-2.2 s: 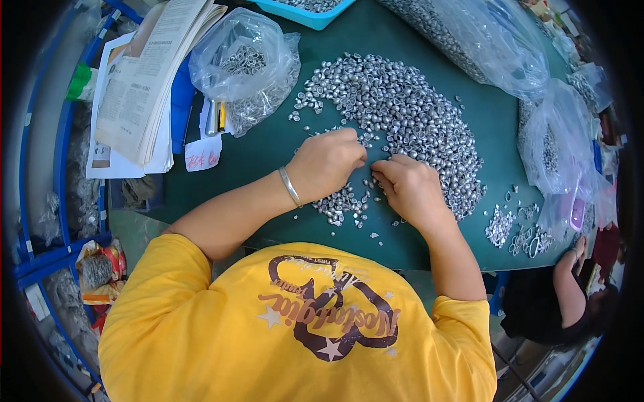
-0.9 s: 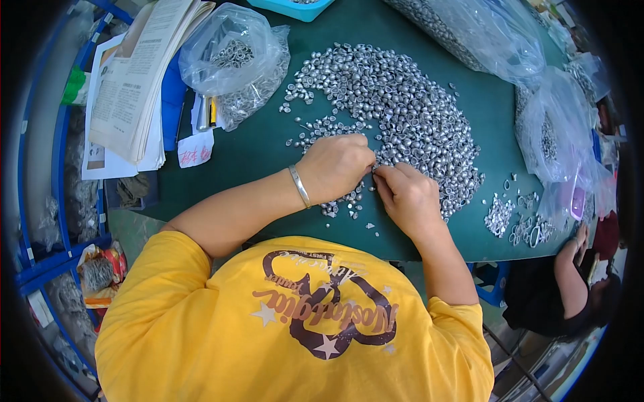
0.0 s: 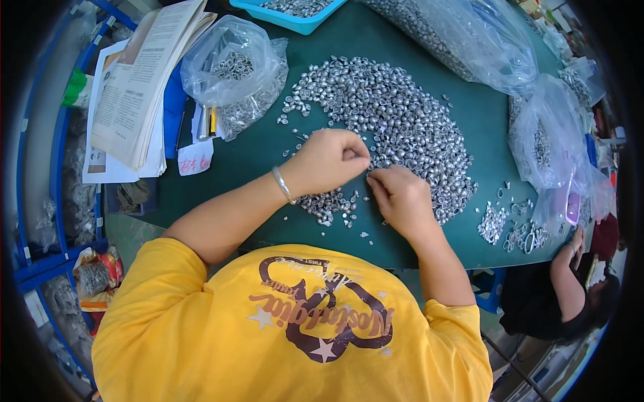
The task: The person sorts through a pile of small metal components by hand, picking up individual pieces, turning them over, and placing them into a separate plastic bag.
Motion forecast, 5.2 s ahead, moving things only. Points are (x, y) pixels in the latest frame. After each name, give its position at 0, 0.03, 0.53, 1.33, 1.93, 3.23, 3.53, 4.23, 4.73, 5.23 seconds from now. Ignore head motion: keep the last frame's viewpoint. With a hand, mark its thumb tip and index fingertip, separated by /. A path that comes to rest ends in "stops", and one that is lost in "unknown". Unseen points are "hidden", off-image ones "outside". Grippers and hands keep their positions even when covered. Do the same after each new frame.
left hand: (359, 158)/(359, 159) (357, 153)/(357, 157) (359, 176)/(357, 169) (364, 168)/(364, 165) (326, 124)/(330, 129) (352, 136)/(350, 131) (351, 140)/(348, 137) (351, 139)/(353, 134) (358, 142)/(356, 141) (331, 129)/(340, 131)
right hand: (373, 182)/(374, 176) (373, 181)/(373, 175) (374, 178)/(374, 176) (373, 176)/(374, 173) (380, 164)/(380, 164) (403, 129)/(394, 130) (361, 136)/(362, 130) (373, 139)/(376, 134) (388, 133)/(382, 132) (391, 126)/(386, 130)

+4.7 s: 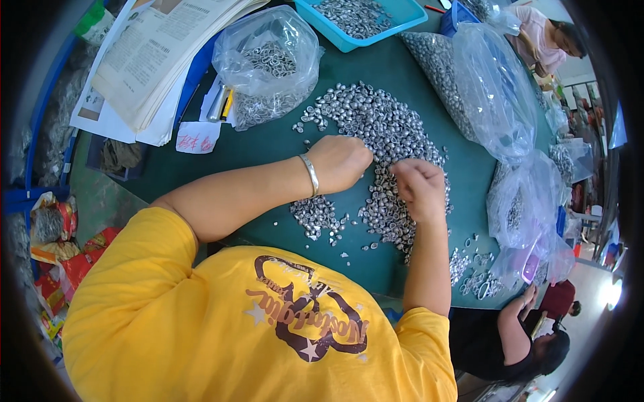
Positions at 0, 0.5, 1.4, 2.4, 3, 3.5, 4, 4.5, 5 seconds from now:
handful of small silver metal caps: hidden (327, 162) hidden hidden (313, 139) hidden hidden hidden (295, 117)
left hand: (360, 169)/(357, 167) (349, 152)/(354, 156) (341, 173)/(344, 167) (324, 176)/(327, 170) (321, 122)/(332, 129) (327, 139)/(326, 133) (335, 133)/(335, 131) (327, 145)/(328, 138) (322, 108)/(323, 105)
right hand: (393, 170)/(387, 168) (399, 165)/(393, 168) (357, 176)/(357, 174) (342, 180)/(343, 178) (355, 164)/(356, 161) (394, 166)/(386, 159) (351, 161)/(352, 158) (349, 150)/(346, 144) (358, 143)/(355, 142)

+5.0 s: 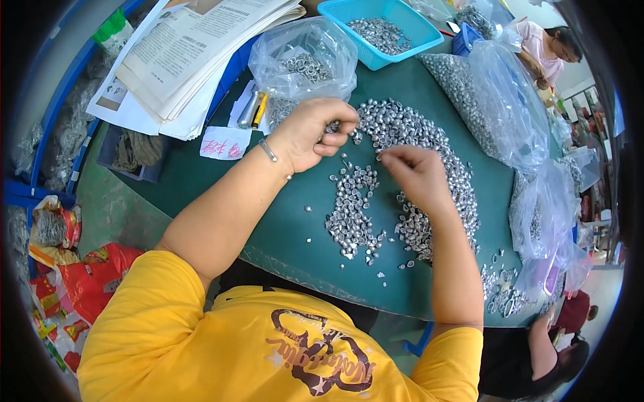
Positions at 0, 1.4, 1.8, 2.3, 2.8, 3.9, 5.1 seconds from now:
handful of small silver metal caps: (332, 127) hidden (330, 147) hidden hidden (346, 155) (350, 170)
handful of small silver metal caps: hidden hidden hidden (432, 196) (419, 201) hidden hidden
left hand: (360, 117)/(360, 116) (347, 167)/(349, 160) (342, 121)/(348, 130) (356, 166)/(353, 160) (356, 167)/(352, 163) (367, 170)/(362, 167) (370, 185)/(367, 183)
right hand: (392, 157)/(388, 156) (377, 171)/(374, 170) (384, 184)/(379, 174) (432, 175)/(426, 177) (415, 180)/(403, 181) (392, 178)/(387, 178) (424, 186)/(418, 182)

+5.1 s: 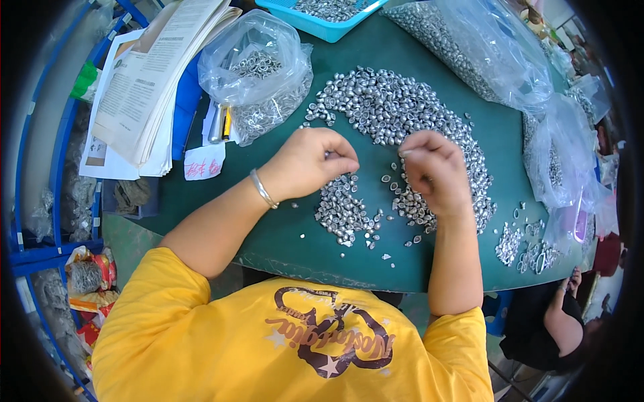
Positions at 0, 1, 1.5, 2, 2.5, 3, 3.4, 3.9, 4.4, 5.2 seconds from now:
small silver metal piece: hidden hidden hidden hidden hidden (367, 162) (368, 162) (369, 163) (350, 50) hidden
left hand: (354, 165)/(351, 163) (360, 168)/(358, 160) (362, 154)/(361, 157) (343, 122)/(348, 129) (356, 161)/(359, 151) (358, 167)/(362, 156) (357, 166)/(360, 158) (356, 166)/(361, 160) (343, 54)/(350, 63) (458, 156)/(481, 125)
right hand: (412, 153)/(404, 151) (371, 174)/(371, 165) (376, 164)/(376, 153) (397, 159)/(398, 153) (382, 163)/(386, 160) (373, 170)/(374, 162) (374, 169)/(377, 160) (373, 169)/(376, 162) (386, 144)/(375, 145) (443, 121)/(429, 119)

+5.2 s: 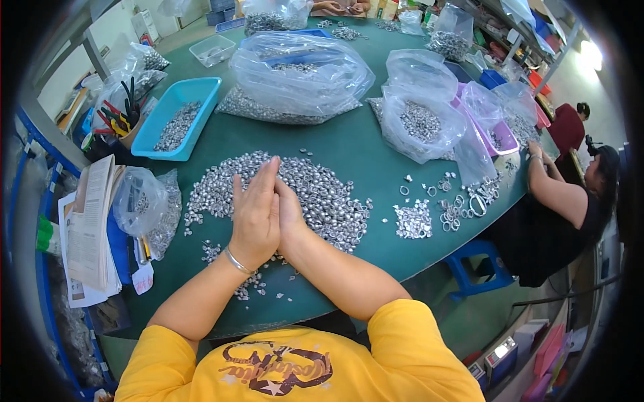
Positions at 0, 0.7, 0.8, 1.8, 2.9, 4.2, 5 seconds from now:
left hand: (274, 195)/(274, 162) (175, 260)/(169, 244) (174, 261)/(169, 245) (232, 246)/(230, 241) (219, 252)/(233, 237) (242, 262)/(241, 260) (244, 269)/(242, 264)
right hand: (274, 172)/(260, 179) (424, 123)/(426, 120) (419, 138)/(427, 132) (277, 255)/(275, 254) (279, 234)/(269, 223) (270, 245)/(266, 247) (256, 266)/(255, 262)

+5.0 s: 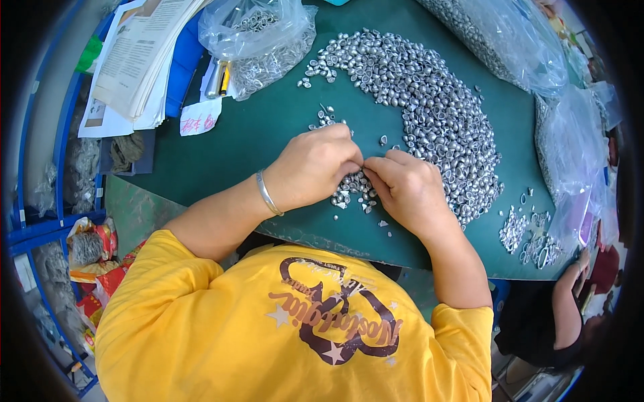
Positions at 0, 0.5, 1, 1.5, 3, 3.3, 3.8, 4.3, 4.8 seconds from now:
few small silver metal caps: hidden hidden hidden hidden hidden (331, 151) (327, 146) (322, 139) (317, 133)
left hand: (354, 168)/(356, 161) (352, 169)/(359, 162) (338, 124)/(340, 125) (356, 174)/(358, 167) (354, 185)/(354, 179) (346, 146)/(351, 143) (359, 183)/(361, 176) (355, 184)/(359, 177) (329, 118)/(333, 115)
right hand: (373, 173)/(375, 168) (409, 155)/(403, 151) (368, 179)/(370, 177) (380, 176)/(382, 176) (380, 209)/(382, 204) (398, 191)/(397, 192) (385, 211)/(387, 206) (388, 189)/(385, 184) (359, 208)/(360, 201)

